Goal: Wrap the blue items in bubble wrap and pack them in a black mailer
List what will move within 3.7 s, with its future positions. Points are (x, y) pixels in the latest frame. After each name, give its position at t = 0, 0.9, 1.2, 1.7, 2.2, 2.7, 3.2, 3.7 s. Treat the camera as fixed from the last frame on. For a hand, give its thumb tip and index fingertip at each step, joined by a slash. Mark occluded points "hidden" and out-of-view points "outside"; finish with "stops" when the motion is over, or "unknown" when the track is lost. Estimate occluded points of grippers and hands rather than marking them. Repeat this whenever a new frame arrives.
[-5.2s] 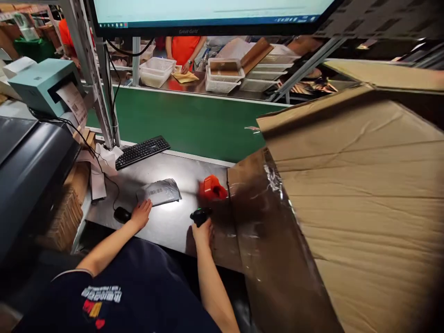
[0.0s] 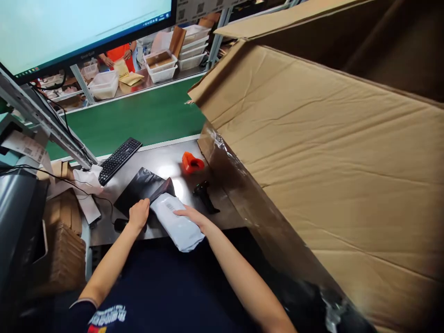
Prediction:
pale blue plastic-wrapped package: hidden (180, 221) (180, 215) (162, 212) (169, 203) (161, 208) (156, 202) hidden
black poly mailer: (142, 191) (155, 182) (166, 186) (158, 182) (163, 192) (160, 202) (158, 201) (148, 155)
left hand: (148, 203)/(148, 204) (149, 188)/(152, 187) (156, 193)/(159, 192) (124, 202)/(127, 188) (141, 212)/(144, 199) (134, 210)/(132, 202) (131, 207)/(133, 200) (111, 154)/(114, 152)

